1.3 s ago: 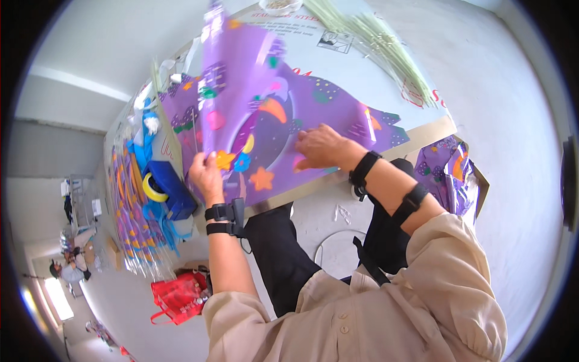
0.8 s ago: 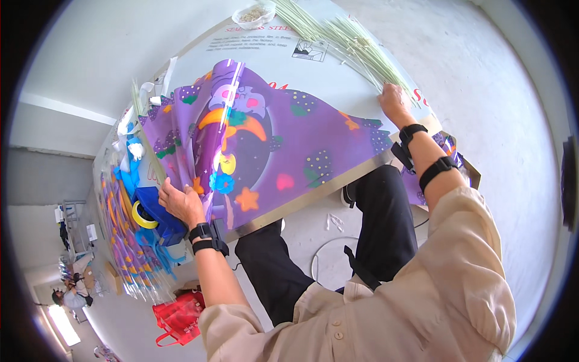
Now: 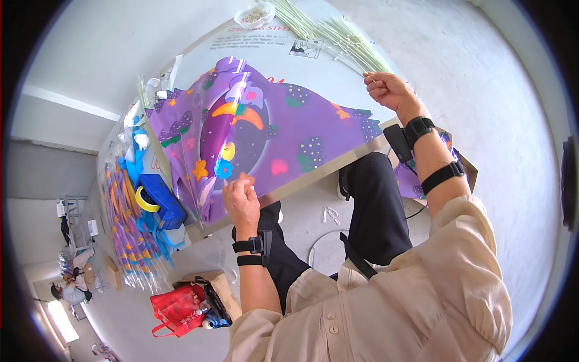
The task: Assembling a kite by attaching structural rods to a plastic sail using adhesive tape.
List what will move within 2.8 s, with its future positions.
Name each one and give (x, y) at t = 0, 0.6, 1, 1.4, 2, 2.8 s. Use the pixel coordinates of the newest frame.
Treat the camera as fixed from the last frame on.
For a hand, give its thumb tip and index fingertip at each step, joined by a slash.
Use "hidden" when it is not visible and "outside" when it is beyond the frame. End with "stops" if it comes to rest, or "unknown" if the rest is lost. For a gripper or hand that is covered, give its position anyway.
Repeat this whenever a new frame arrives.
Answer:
thin pale kite rod: (346, 54) (306, 120) (286, 153) (292, 157) (300, 157) (306, 157)
left hand: (251, 189)/(247, 183) (254, 187)/(251, 181) (264, 169)/(262, 159) (284, 162)/(283, 160) (298, 159)/(296, 158) (301, 159)/(301, 158)
right hand: (369, 77)/(366, 77) (361, 127)/(359, 127) (352, 129)/(352, 130) (351, 127)/(352, 127) (351, 127)/(348, 127) (331, 159)/(326, 152)

